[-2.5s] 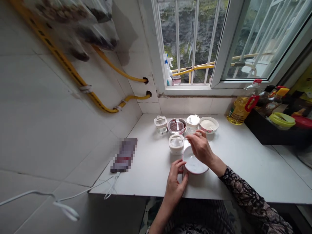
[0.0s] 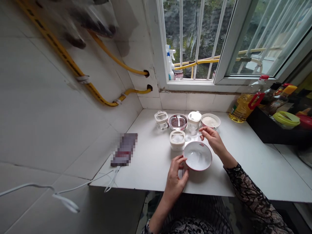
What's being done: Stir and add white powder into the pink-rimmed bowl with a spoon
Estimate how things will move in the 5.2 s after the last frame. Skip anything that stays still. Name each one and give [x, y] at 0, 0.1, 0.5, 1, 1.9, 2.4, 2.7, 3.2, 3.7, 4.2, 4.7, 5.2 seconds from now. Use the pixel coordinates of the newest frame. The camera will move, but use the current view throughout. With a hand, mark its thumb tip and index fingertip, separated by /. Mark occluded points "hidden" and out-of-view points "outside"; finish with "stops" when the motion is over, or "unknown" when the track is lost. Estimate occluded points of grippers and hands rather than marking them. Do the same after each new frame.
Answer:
small white plastic spoon: [195, 134] [191, 132] [187, 138] [196, 147] [198, 153] [199, 148] [200, 147] [192, 133] [188, 133] [202, 154] [196, 156] [197, 150]
right hand: [200, 130]/[199, 132] [198, 130]/[196, 131] [192, 138]/[187, 139] [202, 140]/[199, 142] [202, 145]/[198, 149] [204, 139]/[202, 141] [205, 138]/[203, 139] [199, 130]/[197, 130] [198, 133]/[194, 134] [203, 146]/[199, 150] [198, 148]/[195, 151] [202, 141]/[200, 143]

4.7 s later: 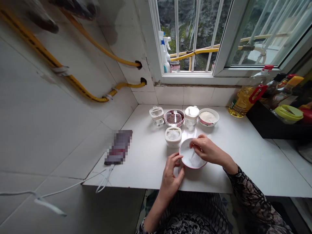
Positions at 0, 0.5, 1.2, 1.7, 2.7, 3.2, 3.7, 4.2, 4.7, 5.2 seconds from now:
small white plastic spoon: [193, 154] [194, 147] [188, 130] [176, 134] [175, 132] [176, 130] [182, 131] [184, 133] [199, 151] [197, 148]
right hand: [195, 145]/[191, 149] [199, 138]/[197, 140] [193, 125]/[191, 126] [183, 133]/[180, 138] [182, 129]/[178, 135] [182, 129]/[176, 133] [187, 130]/[186, 131] [192, 129]/[192, 130] [201, 143]/[200, 150] [200, 139]/[200, 142]

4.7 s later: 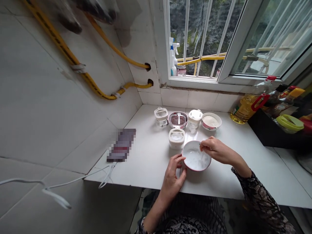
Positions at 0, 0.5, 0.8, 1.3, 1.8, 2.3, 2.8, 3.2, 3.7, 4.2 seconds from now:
small white plastic spoon: [202, 154] [200, 151] [195, 137] [189, 133] [204, 151] [201, 152] [197, 150] [197, 149] [195, 149] [196, 137]
right hand: [203, 146]/[202, 153] [203, 142]/[203, 145] [202, 131]/[200, 134] [198, 131]/[193, 133] [208, 145]/[204, 151] [202, 145]/[199, 150] [201, 141]/[200, 146] [201, 141]/[200, 146] [199, 142]/[199, 147] [201, 132]/[200, 135]

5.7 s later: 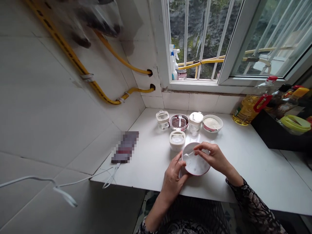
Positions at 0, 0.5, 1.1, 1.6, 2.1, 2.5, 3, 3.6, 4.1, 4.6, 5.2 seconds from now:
small white plastic spoon: [191, 153] [192, 158] [193, 162] [197, 150] [201, 151] [204, 160] [207, 158] [207, 167] [199, 170] [199, 162] [202, 165]
right hand: [196, 150]/[194, 152] [194, 157]/[192, 161] [195, 156]/[194, 161] [201, 150]/[199, 154] [203, 150]/[200, 155] [210, 155]/[208, 163] [214, 165]/[207, 167] [213, 178]/[206, 177] [207, 171]/[201, 170] [209, 169]/[202, 168] [210, 159]/[205, 162]

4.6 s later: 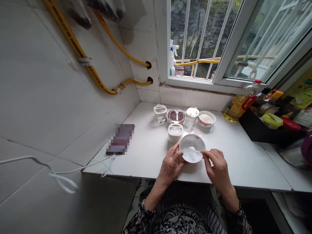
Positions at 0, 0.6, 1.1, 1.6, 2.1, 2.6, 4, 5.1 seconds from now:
small white plastic spoon: [196, 151] [199, 154] [201, 150] [197, 150] [199, 153] [199, 142] [194, 152] [198, 148]
right hand: [205, 155]/[199, 155] [206, 149]/[202, 152] [209, 147]/[204, 149] [207, 148]/[201, 150] [207, 148]/[204, 151] [209, 140]/[206, 141] [201, 148]/[197, 151] [207, 145]/[205, 147]

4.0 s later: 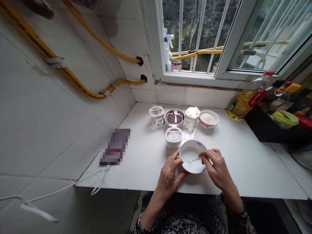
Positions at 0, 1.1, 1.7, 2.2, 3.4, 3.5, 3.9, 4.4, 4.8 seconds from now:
small white plastic spoon: [195, 160] [200, 155] [198, 149] [180, 133] [181, 135] [182, 135] [197, 150] [194, 160] [198, 157]
right hand: [203, 155]/[198, 159] [209, 151]/[207, 152] [208, 145]/[206, 146] [191, 134]/[186, 135] [193, 139]/[183, 139] [194, 141]/[183, 139] [207, 147]/[202, 148] [204, 155]/[198, 157] [210, 152]/[206, 154]

